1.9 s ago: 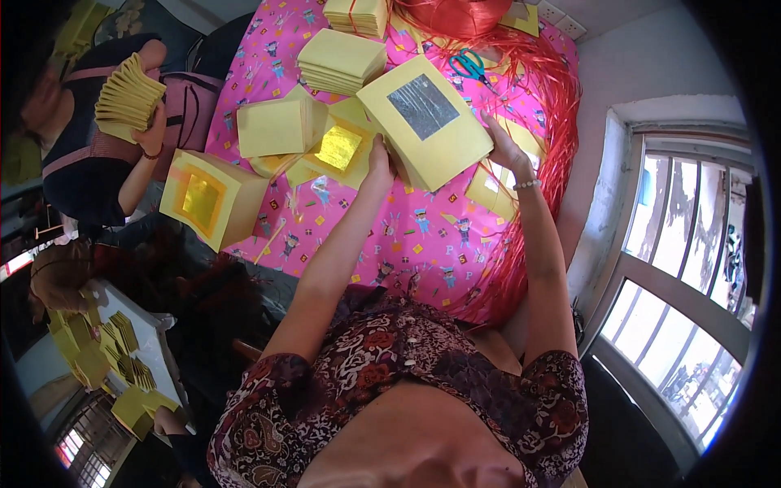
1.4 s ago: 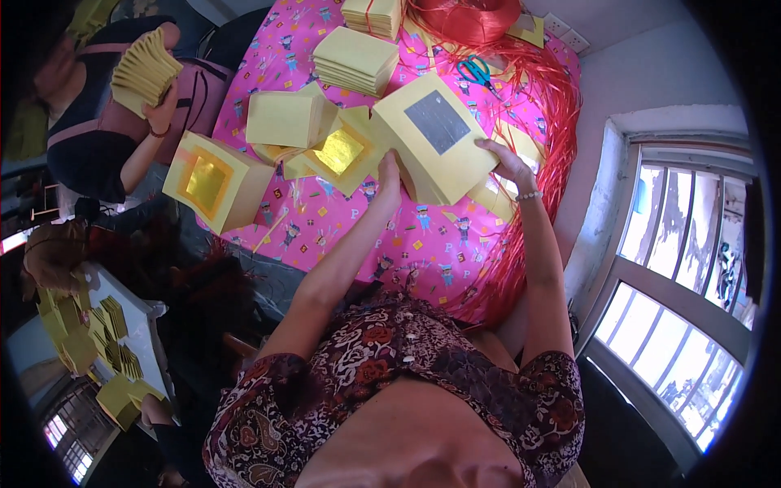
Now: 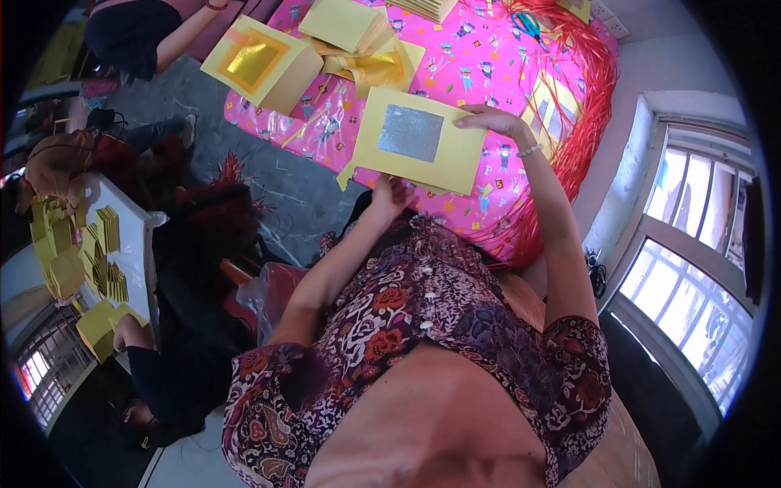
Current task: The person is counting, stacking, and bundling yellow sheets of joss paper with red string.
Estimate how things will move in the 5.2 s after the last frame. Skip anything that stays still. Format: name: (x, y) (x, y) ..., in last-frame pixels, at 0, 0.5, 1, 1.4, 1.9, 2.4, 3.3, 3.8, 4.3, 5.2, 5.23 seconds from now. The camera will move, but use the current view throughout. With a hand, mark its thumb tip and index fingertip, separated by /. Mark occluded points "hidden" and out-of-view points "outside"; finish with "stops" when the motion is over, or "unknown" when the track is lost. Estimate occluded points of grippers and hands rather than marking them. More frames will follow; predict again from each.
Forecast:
thick stack of silver-foil joss paper: (417, 138) (418, 138) (423, 142) (424, 145) (406, 147) (414, 137) (418, 125) (412, 132) (426, 136) (443, 123) (443, 123)
small yellow paper scrap: (345, 177) (348, 171) (434, 103) (522, 47) stops
left hand: (386, 170)/(399, 173) (340, 171)/(338, 175) (340, 76)/(339, 74) (461, 52)/(457, 42) (434, 111)/(419, 118) (420, 102)/(412, 114) (389, 82)/(400, 94) (379, 84)/(395, 91) (389, 82)/(407, 91) (421, 176)/(416, 113) (422, 183)/(425, 119)
right hand: (458, 125)/(456, 114) (443, 138)/(453, 97) (410, 160)/(418, 120) (422, 156)/(441, 123) (447, 192)/(427, 190) (480, 160)/(441, 157) (471, 112)/(446, 108) (474, 114)/(452, 107) (481, 125)/(457, 120) (482, 74)/(484, 62) (476, 65)/(478, 54)

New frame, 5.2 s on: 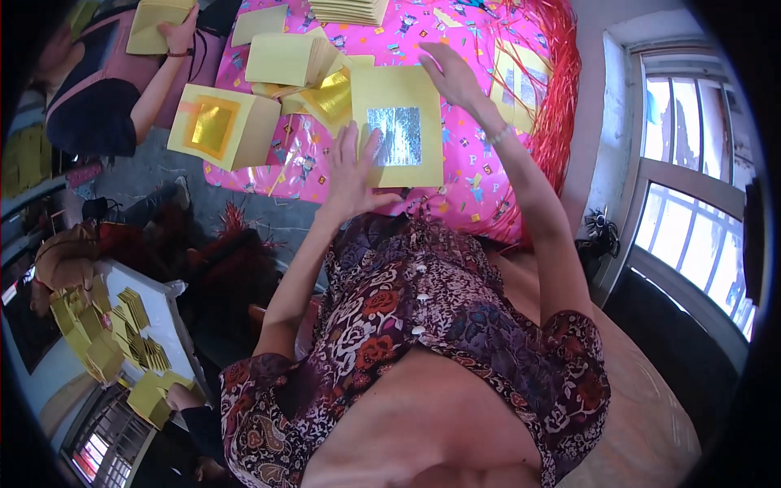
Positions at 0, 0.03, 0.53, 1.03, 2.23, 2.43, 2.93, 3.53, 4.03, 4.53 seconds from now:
right hand: (423, 61)/(424, 47) (414, 54)/(415, 41) (389, 63)/(399, 66) (398, 59)/(404, 49) (442, 156)/(456, 129) (427, 180)/(431, 151) (425, 167)/(431, 160) (422, 152)/(431, 152) (422, 152)/(430, 152) (421, 180)/(428, 155)

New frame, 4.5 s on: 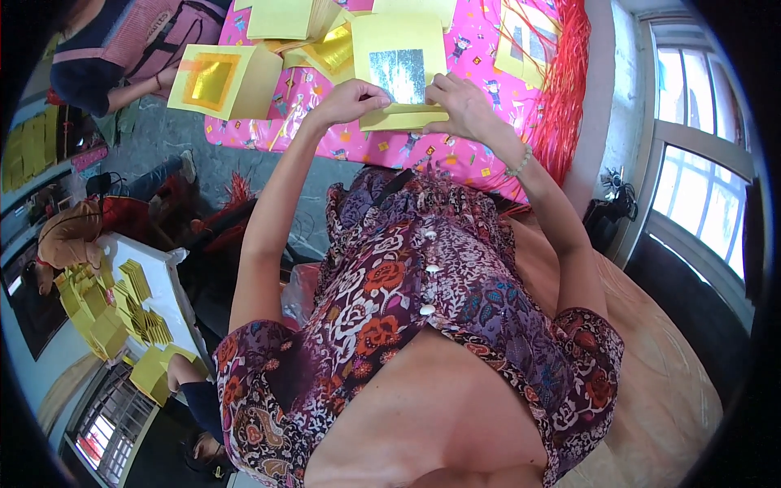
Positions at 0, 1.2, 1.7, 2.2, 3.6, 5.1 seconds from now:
folded batch of yellow joss paper: (403, 102) (396, 68) (396, 36) (395, 39) (391, 43) (390, 27)
left hand: (389, 104)/(388, 103) (369, 92)/(366, 68) (363, 57)/(353, 52) (364, 62)/(348, 52) (360, 65)/(337, 45) (394, 62)/(372, 46)
right hand: (427, 129)/(435, 102) (434, 75)/(437, 65) (438, 52)/(445, 57) (440, 56)/(452, 59) (440, 53)/(454, 65) (413, 54)/(431, 49)

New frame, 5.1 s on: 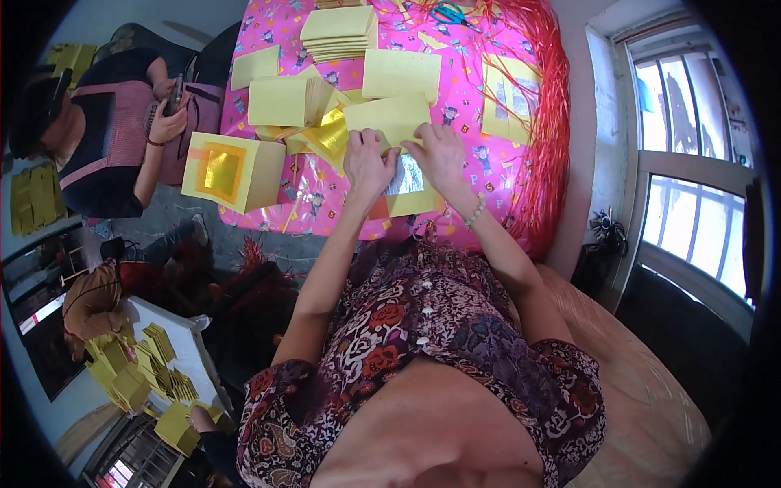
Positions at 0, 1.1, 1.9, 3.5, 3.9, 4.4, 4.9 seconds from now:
folded batch of yellow joss paper: (388, 121) (389, 121) (390, 126) (431, 114) (481, 162) stops
left hand: (394, 151)/(376, 139) (396, 150)/(376, 137) (369, 159)/(367, 149) (402, 145)/(376, 129) (360, 196)/(358, 187) (384, 213)/(376, 196) (391, 214)/(387, 193)
right hand: (408, 143)/(423, 137) (412, 145)/(420, 137) (406, 150)/(412, 135) (456, 124)/(451, 121) (502, 172)/(498, 171) (502, 166)/(513, 156) (426, 208)/(423, 182)

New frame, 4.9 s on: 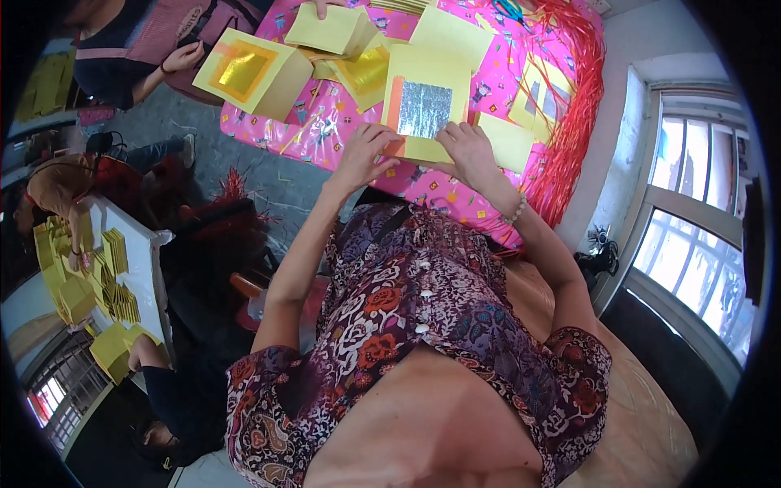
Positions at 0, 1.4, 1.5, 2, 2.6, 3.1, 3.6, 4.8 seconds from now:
folded batch of yellow joss paper: hidden hidden hidden hidden (422, 134) (426, 92) (431, 73) (428, 76)
left hand: (397, 162)/(400, 139) (394, 140)/(392, 141) (394, 140)/(392, 141) (394, 141)/(392, 142) (395, 151)/(396, 131) (399, 100)/(395, 91) (404, 77)/(388, 71) (398, 74)/(382, 65)
right hand: (435, 166)/(441, 139) (440, 147)/(448, 143) (439, 148)/(448, 144) (441, 149)/(447, 145) (452, 140)/(452, 132) (459, 119)/(459, 100) (461, 94)/(473, 99) (461, 94)/(476, 108)

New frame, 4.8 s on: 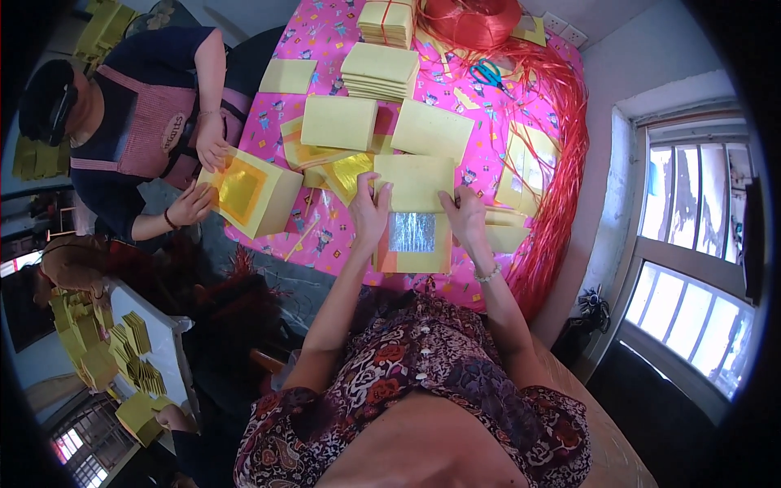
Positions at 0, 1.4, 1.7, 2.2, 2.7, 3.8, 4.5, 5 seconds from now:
left hand: (389, 185)/(376, 178) (410, 195)/(396, 181) (409, 196)/(396, 187) (413, 204)/(399, 194) (414, 206)/(402, 197) (394, 205)/(396, 198) stops
right hand: (442, 195)/(457, 205) (442, 184)/(457, 186) (420, 200)/(428, 195) (434, 207)/(440, 204) (437, 204)/(445, 198) (423, 207)/(430, 197) (442, 209)/(448, 196) (442, 208)/(445, 193)

